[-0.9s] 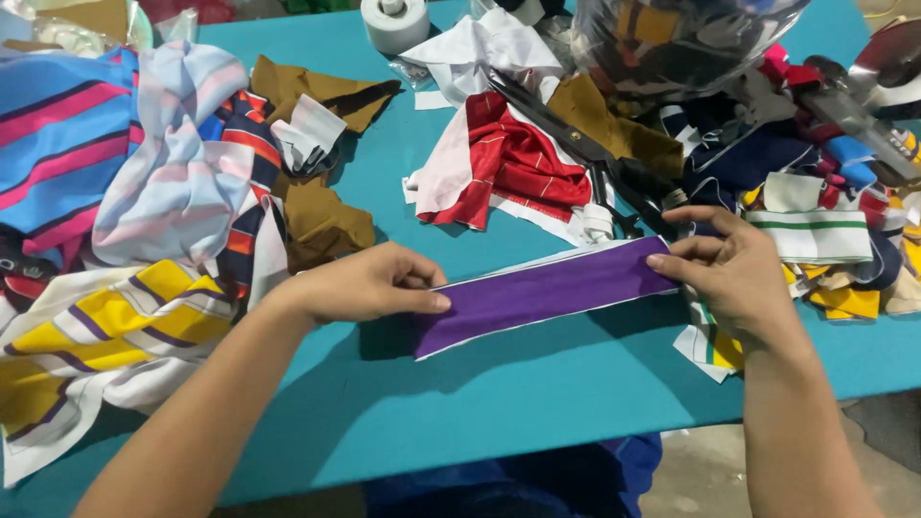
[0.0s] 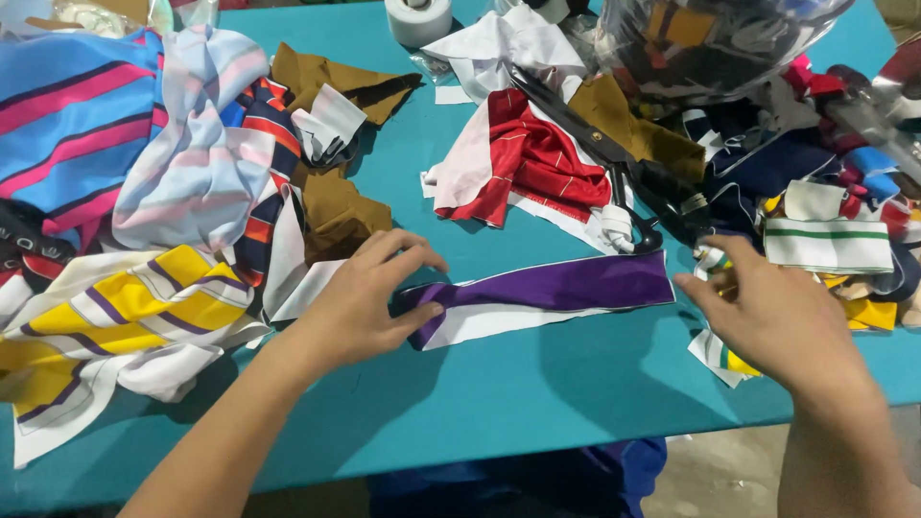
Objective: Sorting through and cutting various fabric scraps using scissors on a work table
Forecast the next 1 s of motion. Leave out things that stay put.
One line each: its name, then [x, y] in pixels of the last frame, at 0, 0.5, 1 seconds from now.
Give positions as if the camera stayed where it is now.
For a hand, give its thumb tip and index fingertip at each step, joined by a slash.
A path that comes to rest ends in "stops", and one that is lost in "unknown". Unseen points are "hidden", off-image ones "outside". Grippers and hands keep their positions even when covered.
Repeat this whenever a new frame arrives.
left hand: [441, 309]/[446, 275] [423, 339]/[428, 337] [410, 328]/[410, 326]
right hand: [678, 279]/[712, 248] [647, 316]/[640, 291] [651, 310]/[645, 291]

